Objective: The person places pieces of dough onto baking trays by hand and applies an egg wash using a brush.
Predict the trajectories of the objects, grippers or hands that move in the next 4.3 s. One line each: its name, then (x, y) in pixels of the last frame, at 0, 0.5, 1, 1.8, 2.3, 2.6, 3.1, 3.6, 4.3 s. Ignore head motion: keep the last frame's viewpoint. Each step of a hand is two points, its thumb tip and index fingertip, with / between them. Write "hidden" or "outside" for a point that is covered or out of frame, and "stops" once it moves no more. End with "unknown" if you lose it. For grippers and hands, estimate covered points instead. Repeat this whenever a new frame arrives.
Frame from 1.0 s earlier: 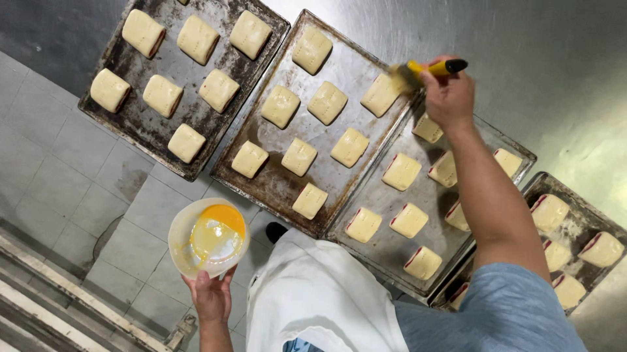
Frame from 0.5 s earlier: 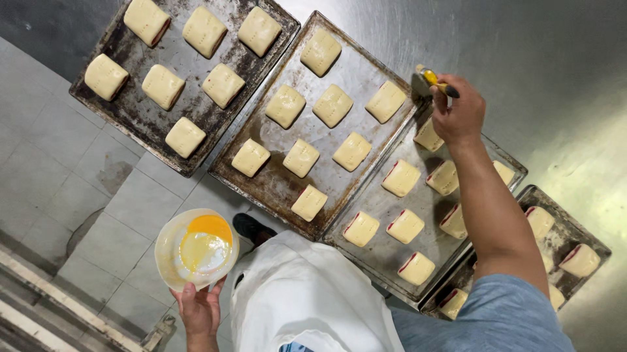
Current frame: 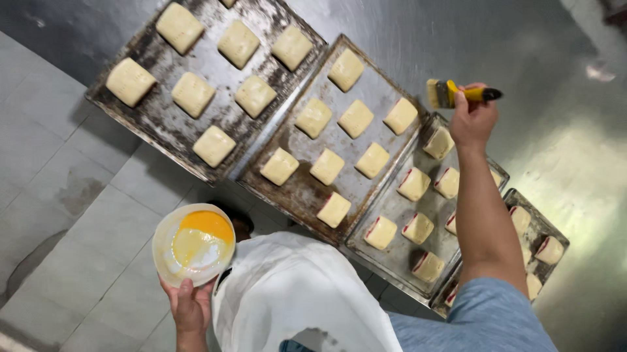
white plastic bowl of egg wash: (194, 245) (153, 216) (80, 183) outside outside outside outside outside (13, 240)
yellow-handled brush: (460, 94) (122, 233) (127, 152) (147, 66) (145, 67) outside outside (224, 39) (296, 59)
left hand: (189, 281)/(163, 258) (144, 256)/(104, 219) (84, 219)/(35, 202) outside outside outside outside outside outside
right hand: (451, 94)/(457, 89) (148, 240)/(122, 231) (138, 142)/(145, 138) (153, 69)/(152, 65) (172, 65)/(154, 53) outside outside (228, 59)/(217, 49) (286, 55)/(292, 52)

